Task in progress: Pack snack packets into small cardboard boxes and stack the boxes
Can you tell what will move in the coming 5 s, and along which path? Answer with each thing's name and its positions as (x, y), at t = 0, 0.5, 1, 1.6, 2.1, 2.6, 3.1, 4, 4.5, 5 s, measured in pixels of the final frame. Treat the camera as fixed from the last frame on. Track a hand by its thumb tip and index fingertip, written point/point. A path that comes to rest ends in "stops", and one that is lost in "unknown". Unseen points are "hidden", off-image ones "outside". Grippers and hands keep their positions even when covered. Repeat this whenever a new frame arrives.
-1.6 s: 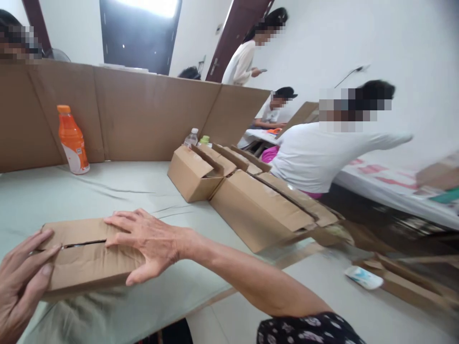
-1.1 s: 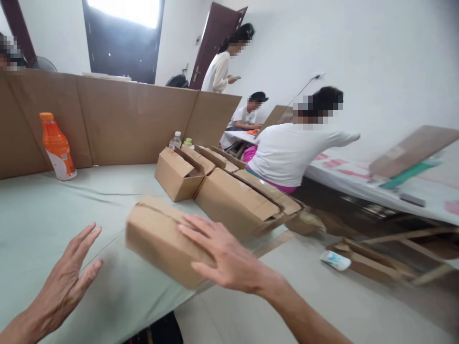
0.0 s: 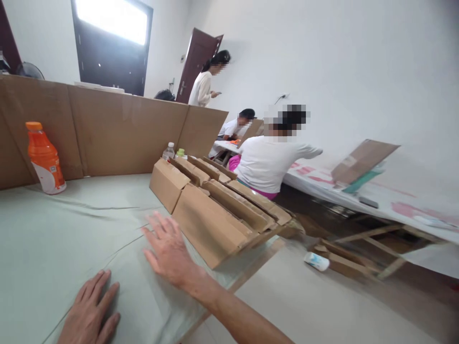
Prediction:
left hand: (113, 309)/(119, 286) (112, 330)/(123, 295) (96, 318)/(95, 284) outside outside unknown
right hand: (140, 248)/(138, 230) (120, 237)/(121, 224) (121, 242)/(121, 230) outside outside outside outside outside outside outside

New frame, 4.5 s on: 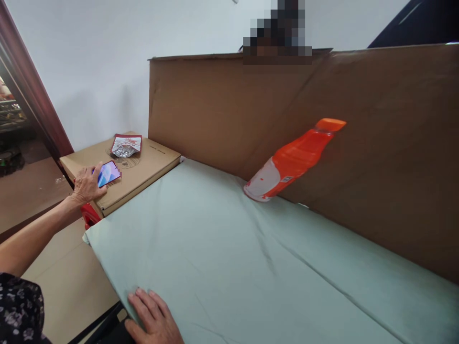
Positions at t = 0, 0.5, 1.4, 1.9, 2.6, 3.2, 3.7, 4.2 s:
left hand: (108, 181)/(103, 168) (109, 184)/(105, 171) (111, 184)/(107, 173) (111, 184)/(107, 172) (110, 183)/(106, 174) (113, 173)/(108, 164) (232, 233)/(237, 213) outside

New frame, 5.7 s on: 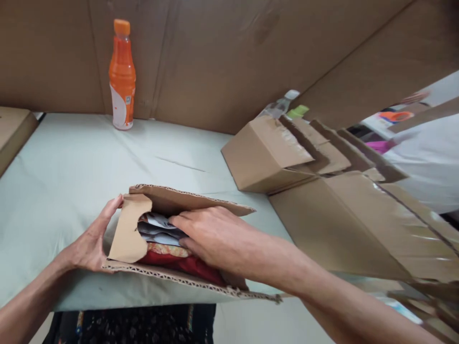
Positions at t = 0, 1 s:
right hand: (185, 236)/(179, 237) (178, 243)/(172, 236)

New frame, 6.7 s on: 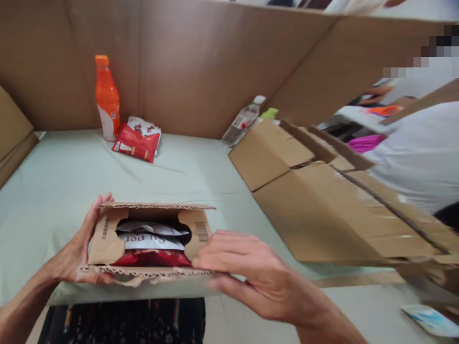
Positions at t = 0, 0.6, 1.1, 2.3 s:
small cardboard box: (151, 244) (161, 254) (138, 226) (127, 219)
white snack packet: (151, 237) (141, 240) hidden (119, 159)
red snack packet: (152, 258) (152, 258) (152, 258) (117, 223)
left hand: (109, 277)/(97, 199) (109, 278)/(99, 209) (91, 263)/(76, 199) (86, 257)/(69, 204)
right hand: (213, 277)/(191, 273) (170, 246)/(166, 251) unknown

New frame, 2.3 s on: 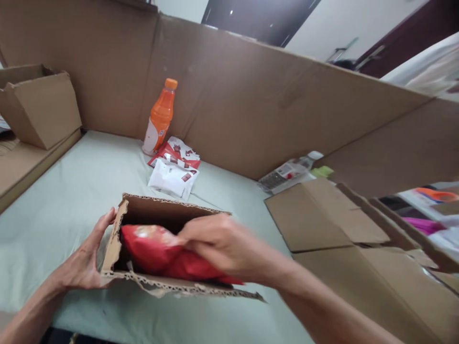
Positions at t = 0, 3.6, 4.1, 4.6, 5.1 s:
small cardboard box: (169, 247) outside hidden hidden hidden
small cardboard box: (359, 291) (359, 291) outside outside (221, 343)
red snack packet: (169, 254) (189, 147) stops
right hand: (184, 241)/(177, 256) (188, 223)/(180, 217) (389, 259)/(409, 238) (393, 295)/(376, 285) outside

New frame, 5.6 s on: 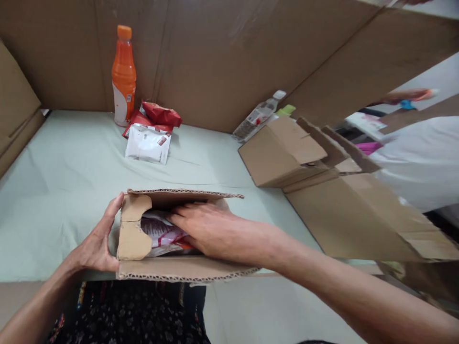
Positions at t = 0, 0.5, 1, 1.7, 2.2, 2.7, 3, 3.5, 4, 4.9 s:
small cardboard box: (176, 237) (173, 224) (151, 206) (160, 212) (156, 205) (155, 207) (157, 201) (108, 181) (48, 109) hidden
pink and white snack packet: (159, 232) (191, 186) (205, 142) (180, 126) stops
orange and clear snack packet: (179, 247) (179, 247) (179, 247) (179, 247) (151, 196) (167, 164) (173, 153) stops
left hand: (132, 264)/(118, 194) (123, 259)/(108, 191) (112, 229)/(92, 181) (117, 239)/(98, 179) (110, 240)/(94, 182) (114, 241)/(95, 182) (113, 237)/(96, 181) (83, 216)/(45, 171) (52, 125)/(21, 113) (106, 159)/(88, 145)
right hand: (187, 227)/(176, 228) (230, 180)/(212, 195) (222, 140)/(225, 145) (168, 182)/(161, 189) (175, 185)/(177, 199) unknown

